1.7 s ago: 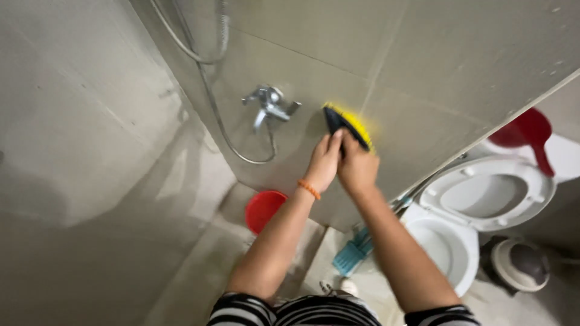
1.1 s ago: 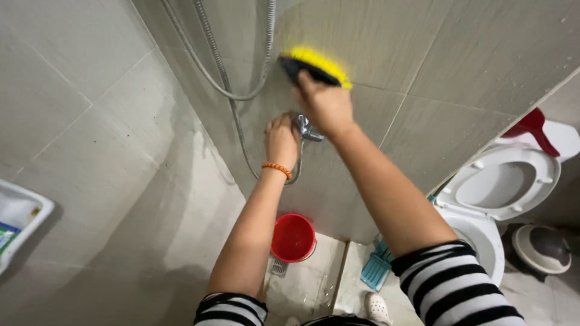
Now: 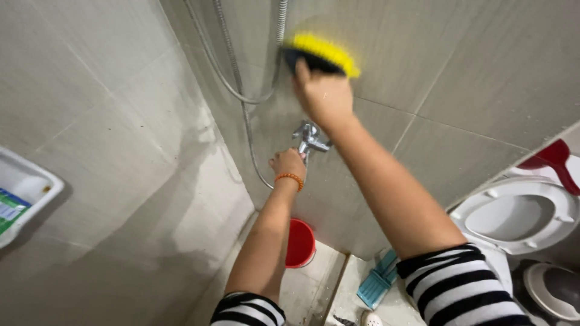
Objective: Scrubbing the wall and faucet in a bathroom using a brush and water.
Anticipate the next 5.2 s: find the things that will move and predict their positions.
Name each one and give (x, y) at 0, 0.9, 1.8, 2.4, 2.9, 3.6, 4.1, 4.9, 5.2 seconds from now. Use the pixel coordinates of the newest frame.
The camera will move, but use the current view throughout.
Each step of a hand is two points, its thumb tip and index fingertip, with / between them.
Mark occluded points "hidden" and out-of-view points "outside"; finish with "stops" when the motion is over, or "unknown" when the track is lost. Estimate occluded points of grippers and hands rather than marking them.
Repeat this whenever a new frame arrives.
black scrub brush with yellow bristles: (320, 57) (315, 31) (306, 39) (290, 5) (279, 75) (285, 72) (308, 58) (324, 28) (377, 44)
right hand: (298, 80)/(302, 67) (287, 56)/(295, 35) (287, 62)/(291, 54) (264, 33)/(273, 28) (272, 104)/(278, 104) (269, 90)/(280, 94) (292, 82)/(299, 79) (292, 49)/(316, 59) (349, 63)/(372, 72)

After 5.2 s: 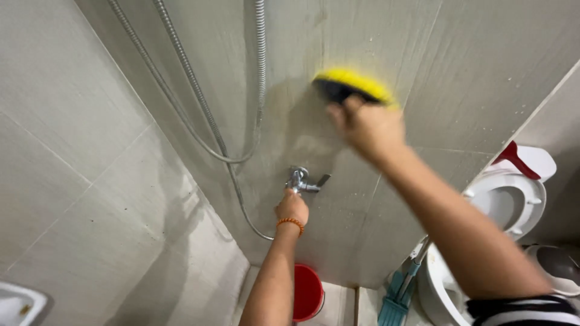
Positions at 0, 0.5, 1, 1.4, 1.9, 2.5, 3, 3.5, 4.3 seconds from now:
black scrub brush with yellow bristles: (353, 90) (320, 30) outside (352, 126) (454, 58) (460, 130) (402, 166) (342, 142) (343, 159)
left hand: (296, 197)/(290, 194) (305, 197)/(295, 193) (300, 200)/(293, 193) (303, 200)/(296, 197) (300, 204)/(294, 204) (301, 208)/(291, 202) (300, 209)/(291, 202) (298, 210)/(289, 206) (293, 208)/(287, 208)
right hand: (331, 110)/(353, 114) (282, 40)/(306, 57) outside/(341, 28) (331, 138)/(346, 154) (444, 82)/(429, 88) (449, 142)/(441, 159) (395, 182)/(403, 202) (335, 154)/(340, 174) (334, 171)/(341, 188)

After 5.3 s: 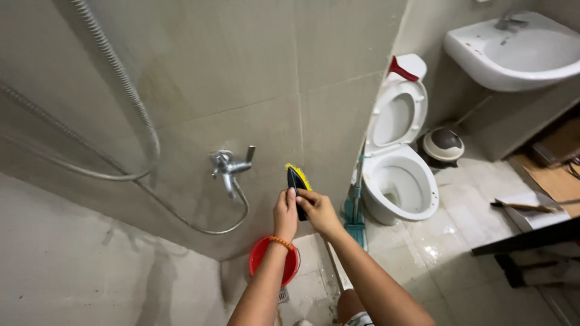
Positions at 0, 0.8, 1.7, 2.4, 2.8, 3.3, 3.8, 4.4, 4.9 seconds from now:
black scrub brush with yellow bristles: (298, 187) (359, 148) (350, 121) (328, 77) (313, 105) (268, 127) (370, 131) (287, 166) (332, 159)
left hand: (292, 190)/(295, 194) (355, 157)/(357, 164) (354, 135)/(351, 138) (327, 96)/(323, 94) (322, 117)/(318, 121) (272, 136)/(272, 140) (386, 138)/(382, 143) (291, 170)/(295, 176) (338, 165)/(345, 173)
right hand: (299, 197)/(296, 192) (372, 175)/(367, 161) (354, 141)/(359, 123) (326, 105)/(323, 94) (320, 125)/(317, 117) (276, 148)/(272, 134) (382, 139)/(380, 132) (292, 175)/(293, 168) (339, 165)/(342, 164)

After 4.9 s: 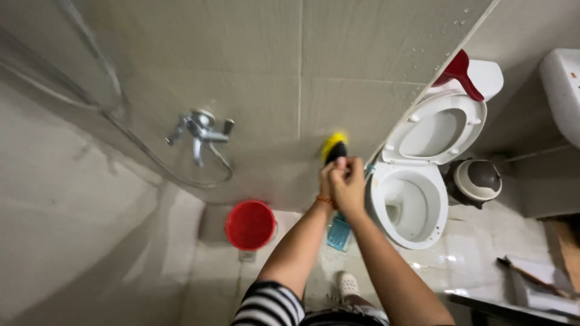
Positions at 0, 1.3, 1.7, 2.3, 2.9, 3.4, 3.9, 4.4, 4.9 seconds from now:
black scrub brush with yellow bristles: (335, 151) (302, 160) (306, 133) (305, 127) (350, 156) (358, 165) (385, 138) (391, 96) (393, 70)
left hand: (340, 159)/(345, 169) (314, 162)/(306, 173) (246, 149)/(246, 149) (274, 155)/(279, 159) (346, 146)/(352, 151) (355, 159)/(352, 161) (377, 133)/(375, 133) (383, 92)/(376, 88) (382, 60)/(383, 63)
right hand: (335, 163)/(341, 162) (309, 176)/(306, 173) (297, 156)/(301, 147) (295, 147)/(304, 151) (352, 176)/(353, 173) (358, 188)/(357, 185) (377, 164)/(379, 160) (380, 131)/(381, 128) (382, 104)/(384, 102)

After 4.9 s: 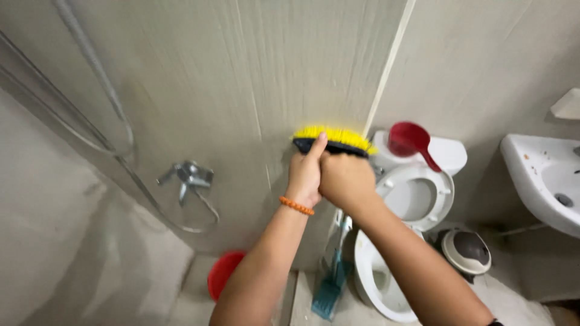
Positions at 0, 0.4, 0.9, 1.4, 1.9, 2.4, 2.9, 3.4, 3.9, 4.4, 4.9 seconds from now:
black scrub brush with yellow bristles: (333, 144) (312, 101) (275, 164) (202, 139) (161, 110) (111, 60) (106, 20) (144, 92) outside (150, 84) (114, 93)
left hand: (322, 135)/(328, 138) (296, 90)/(309, 94) (263, 152)/(273, 161) (186, 126)/(219, 148) (171, 120)/(162, 100) (120, 72)/(101, 46) (108, 35)/(92, 7) (145, 101)/(140, 87) (108, 6)/outside (155, 94)/(149, 78) (123, 109)/(111, 90)
right hand: (324, 171)/(327, 169) (297, 136)/(304, 134) (272, 194)/(272, 180) (221, 161)/(207, 151) (176, 131)/(159, 116) (132, 81)/(108, 67) (132, 52)/(115, 37) (158, 107)/(144, 97) (113, 30)/(79, 8) (166, 106)/(150, 94) (116, 110)/(101, 101)

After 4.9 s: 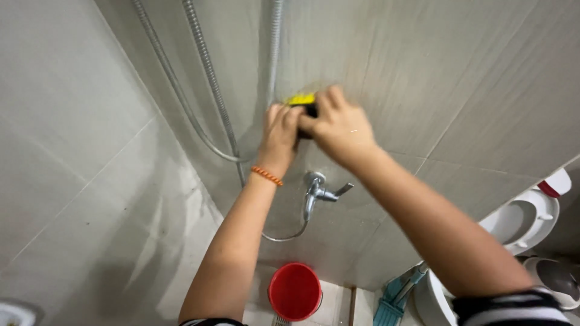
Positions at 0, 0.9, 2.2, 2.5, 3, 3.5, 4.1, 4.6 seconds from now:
black scrub brush with yellow bristles: (305, 111) (301, 137) (303, 106) (310, 76) (295, 156) (377, 38) (348, 138) (364, 7)
left hand: (295, 127)/(301, 108) (301, 156)/(301, 139) (303, 130)/(298, 107) (300, 103)/(303, 75) (294, 172)/(291, 156) (364, 52)/(371, 32) (344, 148)/(345, 144) (349, 17)/outside
right hand: (313, 126)/(302, 118) (314, 153)/(309, 146) (320, 115)/(311, 109) (327, 89)/(325, 83) (305, 164)/(303, 157) (393, 57)/(393, 50) (365, 151)/(363, 146) (374, 29)/(375, 21)

